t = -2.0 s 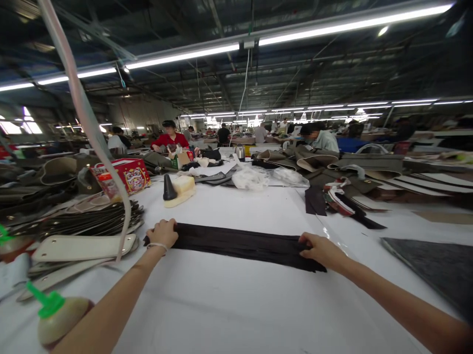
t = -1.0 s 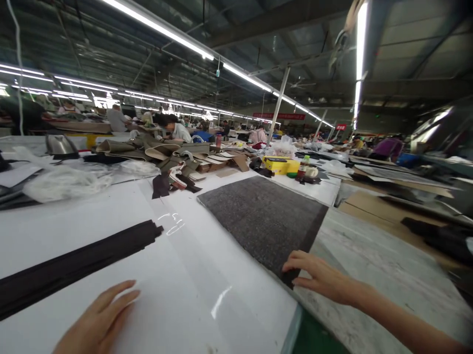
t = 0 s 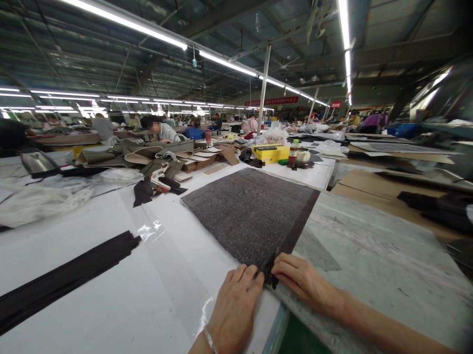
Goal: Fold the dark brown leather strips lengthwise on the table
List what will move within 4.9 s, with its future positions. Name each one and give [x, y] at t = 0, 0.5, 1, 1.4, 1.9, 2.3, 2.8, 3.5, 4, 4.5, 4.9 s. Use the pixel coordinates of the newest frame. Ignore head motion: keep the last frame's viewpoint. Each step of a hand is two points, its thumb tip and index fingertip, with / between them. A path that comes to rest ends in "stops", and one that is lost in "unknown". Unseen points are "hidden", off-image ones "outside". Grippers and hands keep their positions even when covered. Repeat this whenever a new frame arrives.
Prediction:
dark brown leather strip: [301, 222] [304, 217] [345, 178] [404, 123] [288, 194] [168, 320] outside outside outside outside outside
left hand: [249, 293]/[265, 275] [248, 295]/[264, 277] [252, 297]/[264, 278] [253, 300]/[264, 278] [144, 294]/[166, 277] outside unknown
right hand: [279, 273]/[274, 280] [340, 209]/[339, 212] unknown

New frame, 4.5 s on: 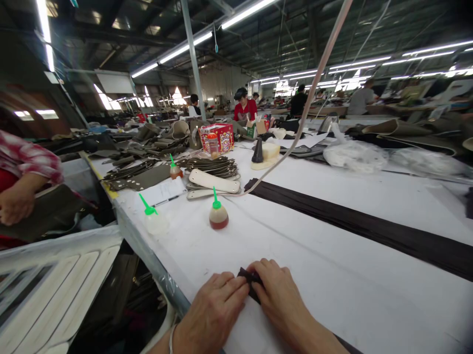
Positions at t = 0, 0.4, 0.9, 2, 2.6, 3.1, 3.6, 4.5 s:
dark brown leather strip: [255, 284] [253, 287] [253, 289] [323, 327] [323, 324] [263, 299] [359, 348] [282, 313]
left hand: [240, 300]/[253, 289] [237, 301]/[248, 285] [238, 298]/[248, 284] [233, 296]/[246, 282] [232, 296]/[245, 281] [233, 298]/[247, 290] [242, 293]/[255, 281] [252, 307]/[268, 291]
right hand: [259, 282]/[247, 276] [262, 281]/[248, 276] [261, 283]/[247, 279] [257, 295]/[244, 274] [260, 290]/[240, 272] [271, 294]/[260, 296] [274, 299]/[264, 301] [306, 326]/[290, 322]

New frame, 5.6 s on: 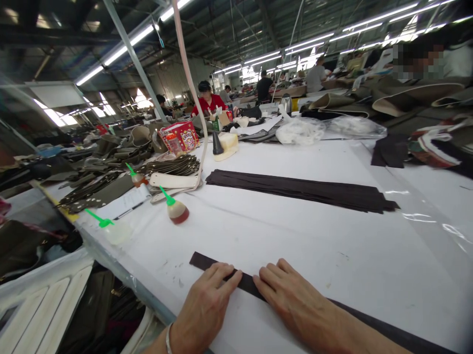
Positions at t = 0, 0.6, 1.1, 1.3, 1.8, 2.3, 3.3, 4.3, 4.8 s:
dark brown leather strip: [341, 310] [378, 330] [346, 328] [361, 334] [338, 328] [350, 335] [357, 348] [350, 340] [335, 340]
left hand: [228, 286]/[244, 274] [224, 291]/[249, 276] [260, 305]/[284, 287] [293, 324]/[312, 302] [286, 321]/[311, 306] [286, 322]/[315, 305] [327, 343]/[357, 330] [329, 341]/[380, 348] outside
right hand: [267, 290]/[260, 290] [306, 308]/[287, 304] [327, 321]/[312, 320] [322, 319]/[317, 324] [367, 339]/[351, 338] outside outside outside outside

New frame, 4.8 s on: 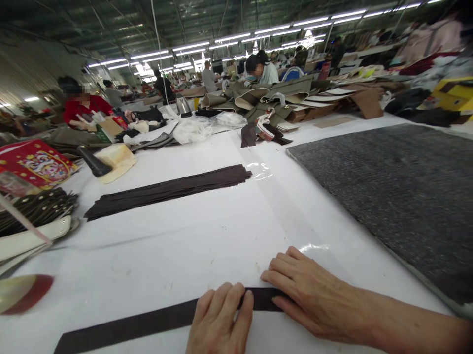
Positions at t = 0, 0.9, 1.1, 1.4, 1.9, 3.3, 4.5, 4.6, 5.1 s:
dark brown leather strip: [192, 313] [215, 312] [214, 317] [217, 312] [210, 312] [220, 312] [232, 311] [234, 309] [242, 312]
left hand: [234, 308]/[248, 294] [269, 337]/[279, 313] [268, 338]/[280, 312] [253, 329]/[270, 312] [243, 316]/[258, 291] unknown
right hand: [282, 297]/[272, 294] [285, 283]/[290, 298] [282, 271]/[288, 285] [276, 298]/[267, 294] [288, 286]/[282, 298] [332, 293]/[315, 289] [371, 290]/[346, 281] [373, 290]/[347, 282] [362, 283]/[340, 276]

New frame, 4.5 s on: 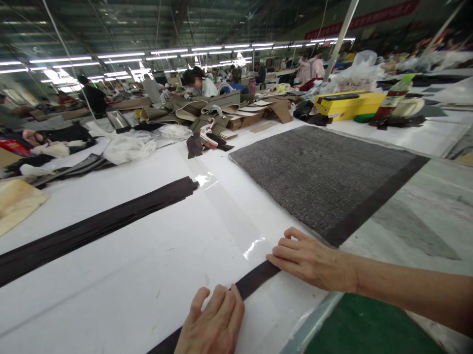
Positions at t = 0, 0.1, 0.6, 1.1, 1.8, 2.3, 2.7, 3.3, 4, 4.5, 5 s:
dark brown leather strip: [169, 344] [170, 341] [183, 338] [173, 339] [168, 341] [149, 351] outside outside [169, 340] [177, 332] [187, 324]
left hand: [231, 305]/[238, 291] [231, 305]/[239, 289] [262, 308]/[268, 284] [263, 321]/[266, 293] [259, 318]/[265, 294] [258, 320]/[264, 296] [261, 319]/[265, 297] [220, 317]/[231, 294] [226, 310]/[238, 290] [233, 305]/[244, 287] [241, 301]/[251, 286]
right hand: [282, 262]/[270, 262] [283, 262]/[271, 262] [278, 259]/[265, 259] [282, 283]/[267, 274] [273, 266]/[278, 275] [266, 255]/[263, 256] [248, 276]/[253, 283] [251, 276]/[256, 281] [269, 273]/[265, 277] [276, 273]/[268, 274] [285, 269]/[277, 271]

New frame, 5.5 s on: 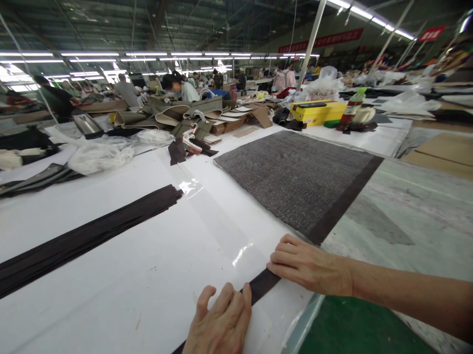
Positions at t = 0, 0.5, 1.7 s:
dark brown leather strip: [180, 349] [182, 345] [238, 310]
left hand: [240, 307]/[247, 288] [245, 309]/[249, 289] [217, 313]/[233, 296]
right hand: [281, 272]/[270, 271] [285, 271]/[274, 271] [302, 278]/[275, 270]

